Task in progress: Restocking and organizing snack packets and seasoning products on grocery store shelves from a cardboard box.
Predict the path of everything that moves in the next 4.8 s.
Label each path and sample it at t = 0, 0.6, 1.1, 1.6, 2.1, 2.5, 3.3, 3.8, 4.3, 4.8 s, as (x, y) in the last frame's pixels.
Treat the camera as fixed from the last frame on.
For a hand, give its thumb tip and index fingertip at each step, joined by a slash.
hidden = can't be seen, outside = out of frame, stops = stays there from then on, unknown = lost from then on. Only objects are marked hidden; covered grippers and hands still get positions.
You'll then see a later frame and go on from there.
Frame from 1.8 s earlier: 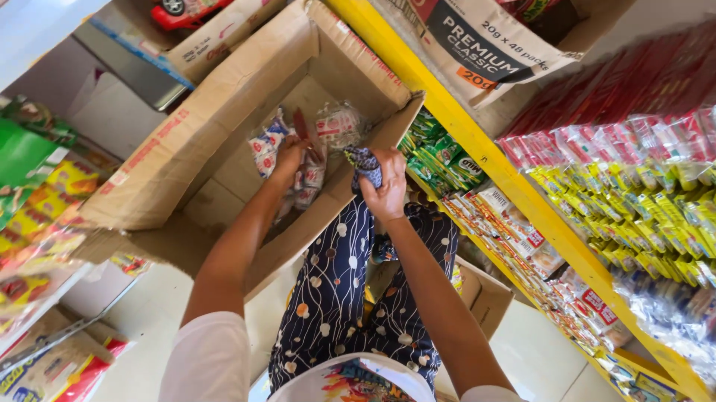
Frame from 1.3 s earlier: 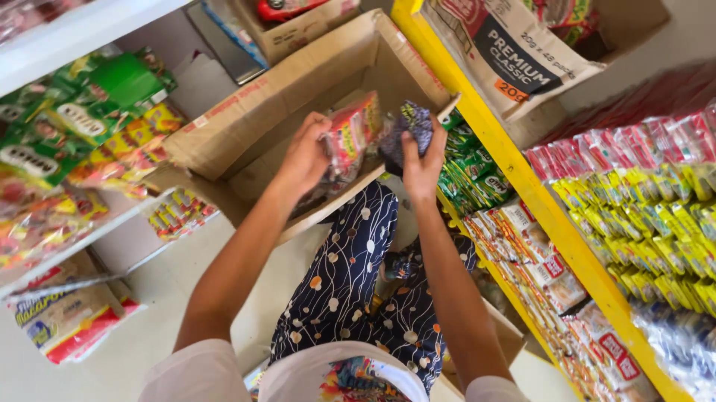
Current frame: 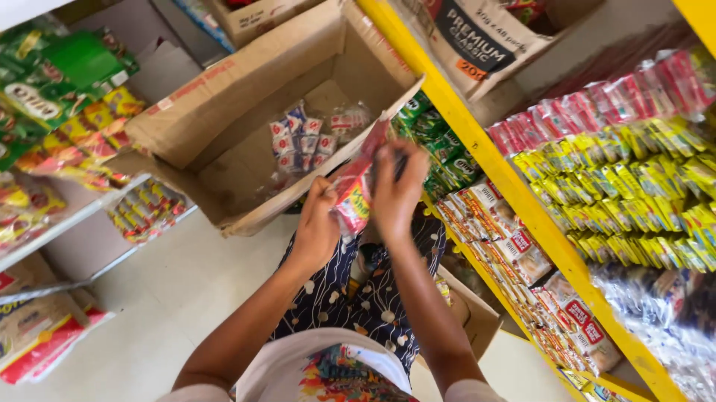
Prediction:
red Ginisa seasoning pack: (356, 184) (371, 211) (377, 198) (342, 191) (367, 209) (368, 245) (354, 245) (366, 255) (360, 242) (312, 214)
dark patterned cloth: (392, 165) (399, 176) (401, 240) (429, 226) (411, 249) (399, 172) (374, 200) (413, 184) (404, 195) (334, 231)
left hand: (333, 191)/(334, 196) (327, 200)/(328, 204) (304, 213)/(352, 151) (307, 175)/(354, 163) (341, 194)/(384, 205) (359, 214)/(386, 217) (344, 205)/(373, 204) (356, 220)/(385, 236) (367, 224)/(357, 208) (302, 191)/(287, 182)
right hand: (385, 153)/(393, 147) (418, 155)/(393, 160) (430, 190)/(414, 173) (479, 207)/(456, 193) (358, 241)/(365, 224) (390, 160)/(404, 155) (369, 201)/(377, 187) (410, 179)/(416, 171) (395, 191)/(398, 185) (330, 243)/(339, 206)

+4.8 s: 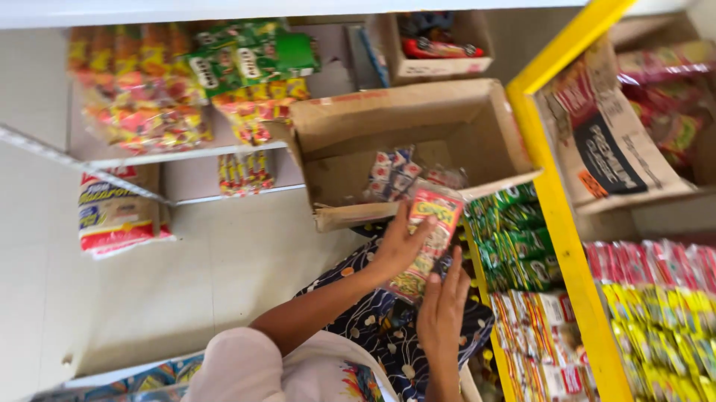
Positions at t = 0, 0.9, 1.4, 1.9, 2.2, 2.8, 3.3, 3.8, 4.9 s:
red Ginisa seasoning pack: (425, 240) (440, 254) (443, 260) (448, 312) (442, 267) (470, 243) (485, 295) (452, 274) (432, 283)
dark patterned cloth: (443, 266) (460, 280) (477, 268) (528, 269) (466, 291) (430, 302) (558, 272) (452, 299) (502, 244)
left hand: (434, 218)/(418, 203) (452, 235)/(443, 211) (452, 236)/(441, 207) (467, 294)/(455, 272) (452, 240)/(444, 223) (468, 241)/(485, 217) (479, 286)/(500, 271) (445, 260)/(480, 227) (429, 245)/(467, 253)
right hand: (436, 274)/(458, 249) (455, 274)/(476, 246) (468, 272)/(492, 245) (526, 267)/(549, 246) (447, 286)/(477, 261) (434, 307)/(458, 263) (566, 267)/(570, 271) (456, 280)/(465, 278) (506, 227)/(513, 225)

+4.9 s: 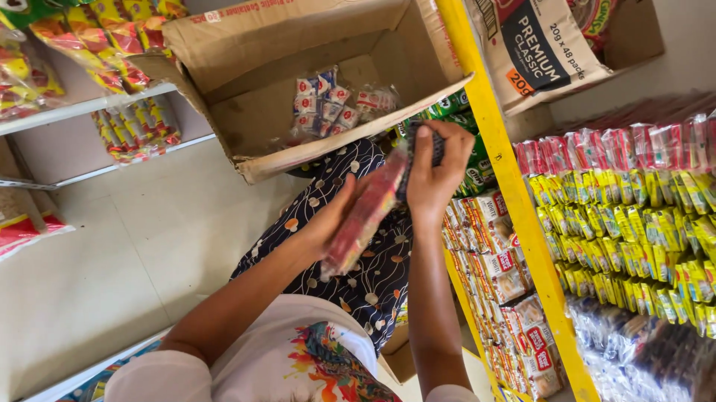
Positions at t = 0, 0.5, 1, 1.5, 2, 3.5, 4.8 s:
red Ginisa seasoning pack: (365, 212) (350, 188) (357, 204) (355, 194) (370, 236) (366, 222) (362, 220)
dark patterned cloth: (423, 151) (360, 220) (378, 195) (399, 231) (418, 164) (410, 186) (402, 212)
left hand: (351, 174)/(392, 171) (341, 161)/(340, 138) (358, 182)/(354, 157) (351, 161)/(345, 145) (378, 201)/(377, 175) (369, 181)/(378, 168) (374, 203)/(378, 179)
right hand: (423, 131)/(429, 126) (343, 218)/(349, 208) (366, 193)/(373, 189) (416, 221)/(421, 205) (419, 163)/(431, 149) (404, 177)/(424, 173) (412, 201)/(404, 189)

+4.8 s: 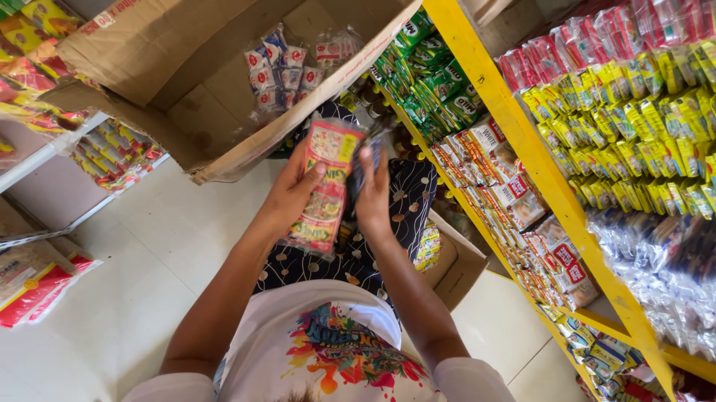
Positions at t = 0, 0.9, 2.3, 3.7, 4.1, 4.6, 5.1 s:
red Ginisa seasoning pack: (322, 188) (301, 137) (308, 141) (350, 208) (341, 235) (331, 253) (366, 230)
dark patterned cloth: (365, 165) (347, 214) (398, 161) (391, 187) (391, 190) (395, 200) (433, 209)
left hand: (326, 166)/(327, 137) (315, 154)/(288, 131) (337, 167)/(303, 138) (366, 183)/(367, 165) (363, 226)/(355, 217) (352, 233)/(346, 219) (378, 234)/(371, 195)
right hand: (369, 151)/(363, 139) (360, 202)/(361, 182) (413, 167)/(411, 149) (393, 179)/(392, 153) (372, 200)/(368, 175) (368, 212)/(366, 181) (447, 196)/(429, 167)

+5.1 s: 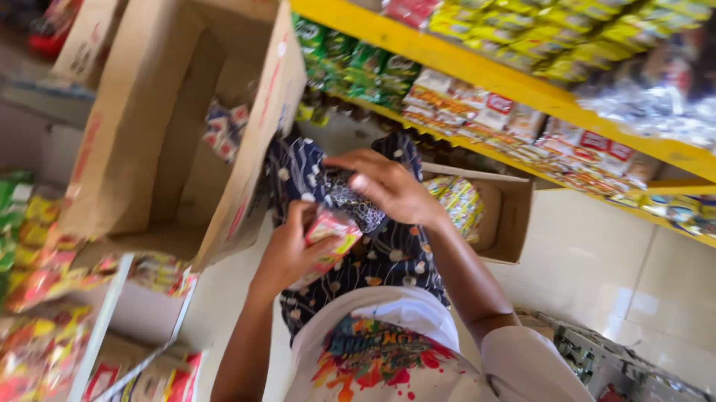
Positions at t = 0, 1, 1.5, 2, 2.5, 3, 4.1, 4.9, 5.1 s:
red Ginisa seasoning pack: (327, 240) (314, 231) (323, 244) (294, 227) (318, 245) (274, 192) (351, 60) (372, 69) (388, 91)
dark patterned cloth: (352, 199) (343, 215) (338, 215) (373, 201) (341, 229) (370, 230) (380, 153) (261, 88) (235, 80)
left hand: (338, 239)/(315, 208) (336, 227)/(313, 212) (324, 229)/(319, 205) (270, 211)/(267, 195) (303, 220)/(300, 208) (212, 198)/(214, 189) (339, 110)/(316, 90) (352, 130)/(338, 112) (365, 146)/(355, 135)
right hand: (351, 183)/(331, 162) (334, 231)/(322, 197) (336, 223)/(332, 201) (368, 210)/(367, 188) (324, 228)/(320, 206) (346, 225)/(335, 191) (371, 114)/(368, 92) (266, 71)/(242, 28) (198, 30)/outside

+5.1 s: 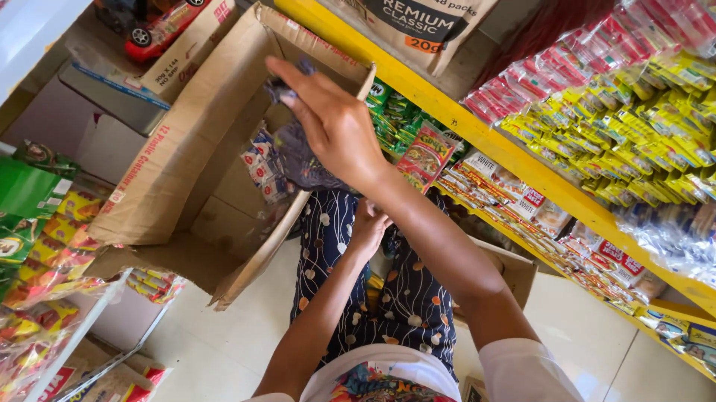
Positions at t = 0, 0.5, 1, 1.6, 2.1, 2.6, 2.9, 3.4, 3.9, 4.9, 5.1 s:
red Ginisa seasoning pack: (423, 160) (418, 168) (409, 148) (435, 113) (441, 67) (435, 69) (435, 65) (438, 61) (443, 52) (437, 51) (439, 47)
dark patterned cloth: (300, 140) (316, 162) (302, 160) stops
left hand: (392, 206)/(383, 192) (392, 207)/(381, 189) (389, 184)/(379, 172) (389, 119)/(394, 107) (410, 84)/(413, 83) (411, 92)/(403, 86) (413, 89)/(402, 84) (423, 90)/(407, 78) (427, 86)/(412, 63) (428, 91)/(417, 63) (431, 84)/(419, 62)
right hand: (288, 102)/(277, 61) (345, 169)/(335, 154) (423, 170)/(444, 153) (418, 149)/(447, 113) (419, 92)/(440, 67) (424, 108)/(445, 72) (428, 104)/(436, 75) (429, 103)/(438, 79) (434, 103)/(435, 76) (447, 86)/(453, 71) (448, 89)/(455, 72)

